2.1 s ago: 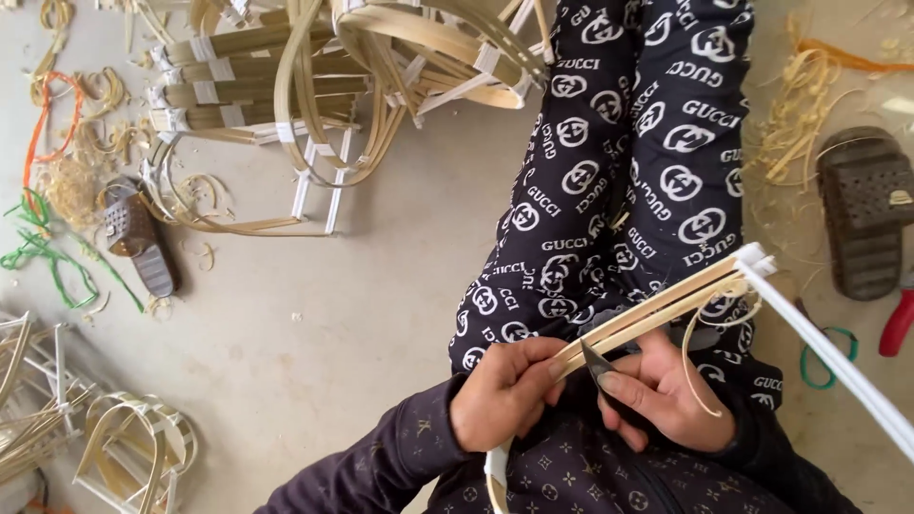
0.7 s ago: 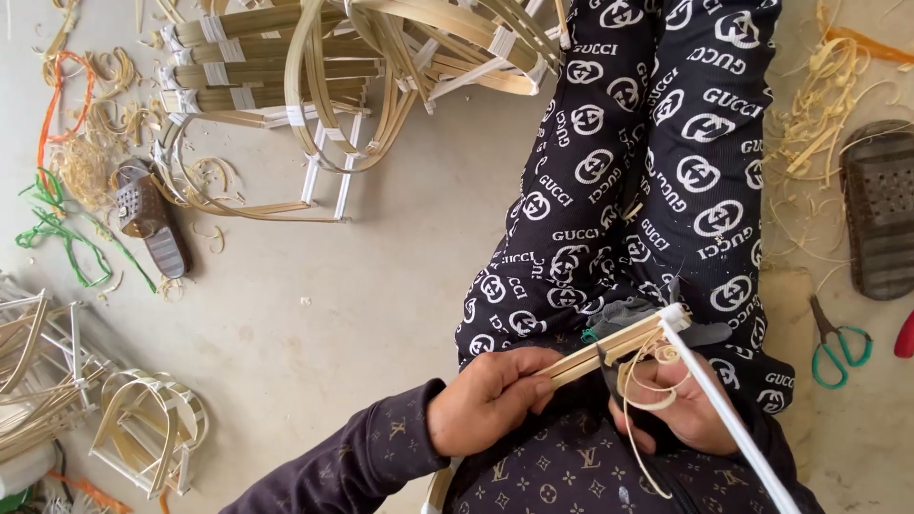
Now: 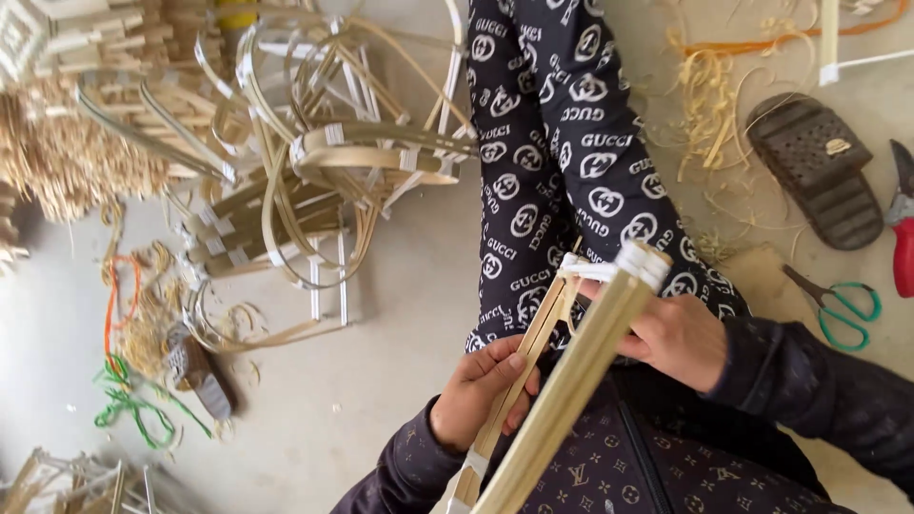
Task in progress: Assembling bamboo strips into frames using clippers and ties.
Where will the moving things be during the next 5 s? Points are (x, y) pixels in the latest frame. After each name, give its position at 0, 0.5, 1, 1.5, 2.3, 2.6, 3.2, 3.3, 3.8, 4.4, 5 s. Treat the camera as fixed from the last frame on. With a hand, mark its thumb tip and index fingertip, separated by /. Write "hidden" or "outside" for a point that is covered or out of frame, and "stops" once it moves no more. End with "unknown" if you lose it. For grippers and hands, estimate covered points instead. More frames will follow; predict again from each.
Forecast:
wooden-handled knife: hidden hidden (775, 386) (701, 332) (698, 432) (611, 396) (581, 395) (638, 341) (588, 399) (600, 403) (644, 364)
U-shaped bamboo frame with white ties: (560, 364) (469, 285) (407, 231) (545, 235) (589, 280) (670, 321) (681, 350) (681, 375) (665, 313) (657, 305) (643, 334)
left hand: (520, 356)/(545, 346) (532, 331)/(558, 322) (410, 242)/(397, 219) (484, 284)/(523, 258) (537, 308)/(558, 283) (539, 302)/(570, 292) (540, 331)/(565, 339) (526, 350)/(549, 358) (545, 332)/(569, 331) (556, 334)/(583, 334) (529, 374)/(554, 380)
right hand: (600, 338)/(592, 293) (602, 264)/(581, 214) (704, 282)/(705, 226) (654, 232)/(626, 268) (618, 370)/(583, 320) (588, 375)/(570, 339) (589, 407)/(566, 333) (628, 363)/(609, 336) (592, 405)/(570, 353) (602, 408)/(586, 354) (629, 402)/(603, 368)

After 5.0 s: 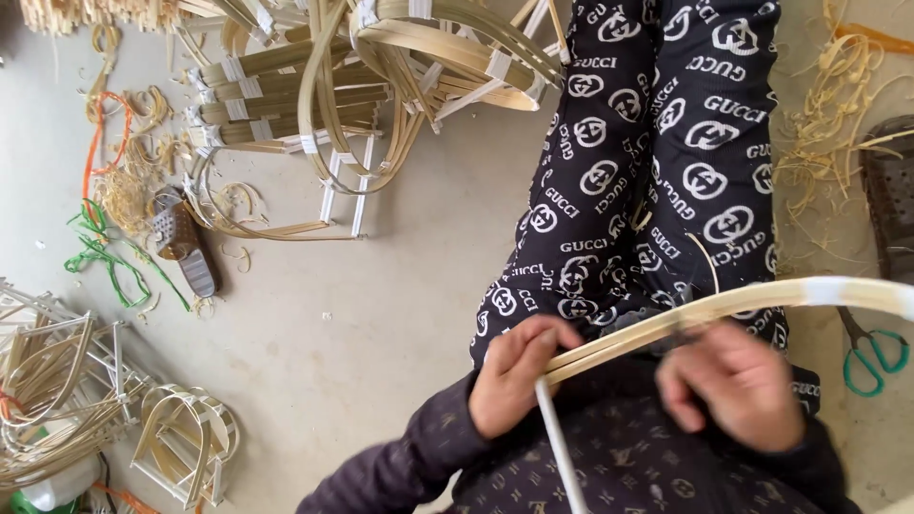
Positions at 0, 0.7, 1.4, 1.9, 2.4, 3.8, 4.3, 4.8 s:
wooden-handled knife: (680, 343) (677, 355) (637, 402) (645, 373) (658, 378) (638, 375) hidden hidden
U-shaped bamboo frame with white ties: (700, 314) (715, 310) (724, 298) (672, 359) (689, 324) (670, 361) (578, 388) (595, 399)
left hand: (557, 330)/(581, 341) (546, 339)/(572, 354) (596, 332)/(634, 328) (516, 376)/(547, 377) (572, 353)/(583, 377) (501, 414)/(515, 438) (583, 336)/(601, 338) (583, 351)/(603, 353)
right hand: (654, 378)/(632, 337) (677, 357)/(652, 334) (631, 385)/(616, 330) (654, 373)/(633, 346) (661, 375)/(645, 336) (652, 379)/(634, 371) (618, 340)/(608, 346) (624, 356)/(607, 350)

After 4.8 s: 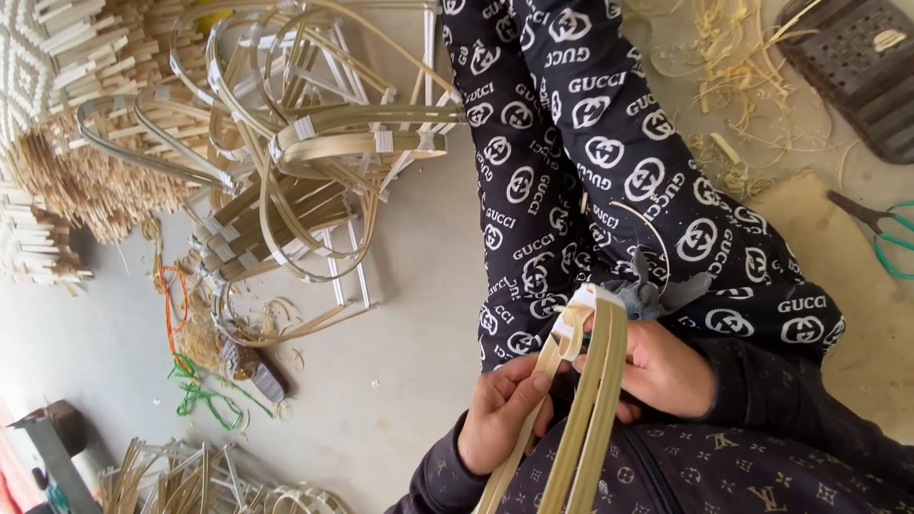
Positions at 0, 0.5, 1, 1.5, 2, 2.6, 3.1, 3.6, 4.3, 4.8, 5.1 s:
wooden-handled knife: hidden hidden (625, 151) hidden hidden (731, 263) stops
U-shaped bamboo frame with white ties: (568, 414) (538, 333) (469, 278) (553, 277) (510, 300) (552, 226) (707, 241) (634, 255) (560, 251) (587, 180) hidden
left hand: (541, 373)/(568, 368) (544, 321)/(567, 287) (537, 276)/(547, 239) (574, 317)/(579, 270) (582, 375)/(612, 337) (544, 261)/(560, 228) (570, 268)/(576, 246) (571, 278)/(582, 256) (494, 264)/(533, 244) (484, 238)/(491, 197) (343, 235)/(321, 192)
right hand: (586, 365)/(575, 363) (597, 331)/(576, 289) (603, 190)/(589, 128) (657, 187)/(656, 119) (566, 232)/(557, 206) (601, 253)/(594, 250) (617, 289)/(602, 286) (609, 301)/(607, 273) (625, 153)/(612, 143) (696, 99)/(680, 99) unknown

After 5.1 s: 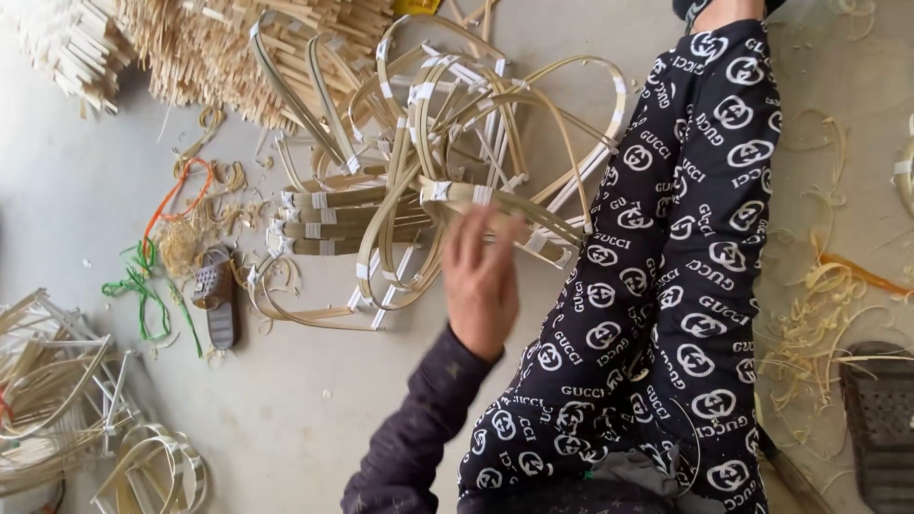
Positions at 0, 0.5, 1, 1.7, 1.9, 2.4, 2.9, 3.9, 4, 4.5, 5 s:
red-handled pruning shears: outside outside outside outside outside outside outside outside outside (761, 419) (720, 409)
U-shaped bamboo frame with white ties: (500, 217) (549, 212) (851, 340) (765, 310) (742, 356) (730, 374) (633, 376) (616, 411) (636, 436) (654, 456) (611, 458)
left hand: (501, 253)/(518, 212) (428, 230)/(417, 188) (591, 416)/(606, 408) (591, 291)/(596, 246) (618, 305)/(631, 267) (633, 312)/(648, 276) (601, 259)/(612, 234) (664, 365)/(686, 351) (679, 368)/(703, 361) (688, 379)/(712, 374) (645, 385)/(672, 378)

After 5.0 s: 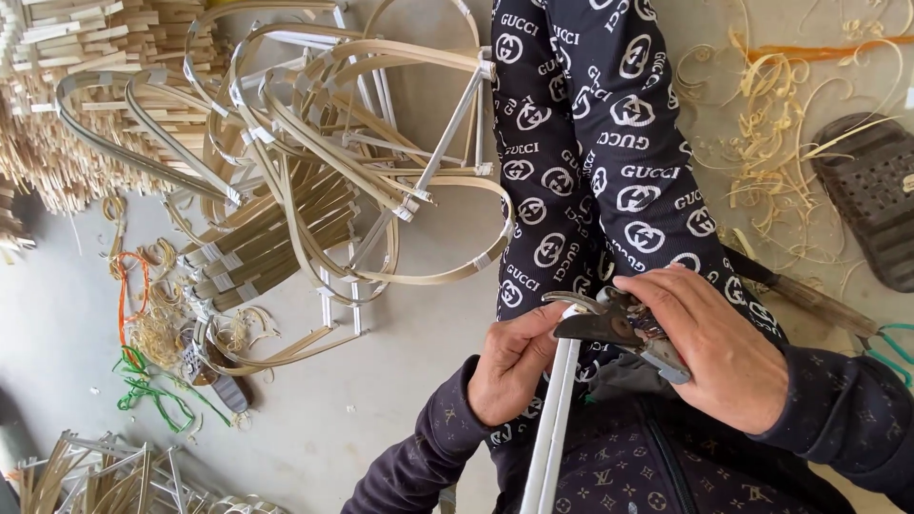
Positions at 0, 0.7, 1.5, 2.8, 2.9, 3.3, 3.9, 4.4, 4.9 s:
red-handled pruning shears: (631, 326) (608, 283) (620, 259) (643, 307) (639, 312) (632, 326) (630, 269) (576, 322) (576, 322)
U-shaped bamboo frame with white ties: (551, 414) (547, 412) (510, 389) (576, 407) (581, 409) (578, 424) (530, 410) (504, 302) hidden
left hand: (558, 329)/(584, 308) (535, 325)/(557, 302) (579, 313)/(582, 268) (559, 311)/(578, 281) (559, 313)/(578, 286) (564, 329)/(586, 308) (530, 312)/(550, 294) (388, 292)/(364, 251) (435, 294)/(441, 280)
right hand: (647, 363)/(622, 274) (617, 301)/(615, 271) (587, 314)/(577, 278) (652, 337)/(636, 264) (656, 343)/(629, 262) (643, 364)/(623, 265) (629, 293)/(630, 252) (609, 369)/(580, 315) unknown

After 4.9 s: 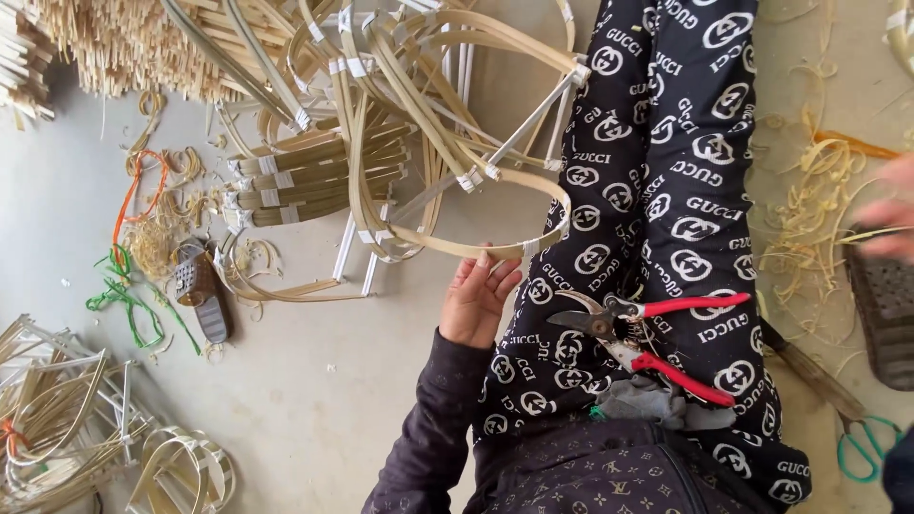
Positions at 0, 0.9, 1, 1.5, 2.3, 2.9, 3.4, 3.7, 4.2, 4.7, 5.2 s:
red-handled pruning shears: (620, 326) (620, 326) (620, 326) (620, 326) (620, 326) (662, 302) (719, 289) (753, 253) (725, 281) (711, 310) (683, 324)
U-shaped bamboo frame with white ties: (483, 211) (733, 275) (749, 270) (647, 226) (547, 307) (534, 369) (580, 385) (609, 322) (636, 397) (627, 402) (614, 405)
left hand: (479, 260)/(488, 248) (650, 447)/(668, 426) (644, 434)/(661, 413) (554, 258)/(549, 212) (555, 215)/(560, 171) (564, 258)/(584, 234) (555, 263)/(574, 234) (533, 349)/(544, 280) (664, 300)/(686, 281) (626, 298)/(650, 280) (612, 309)/(636, 292)

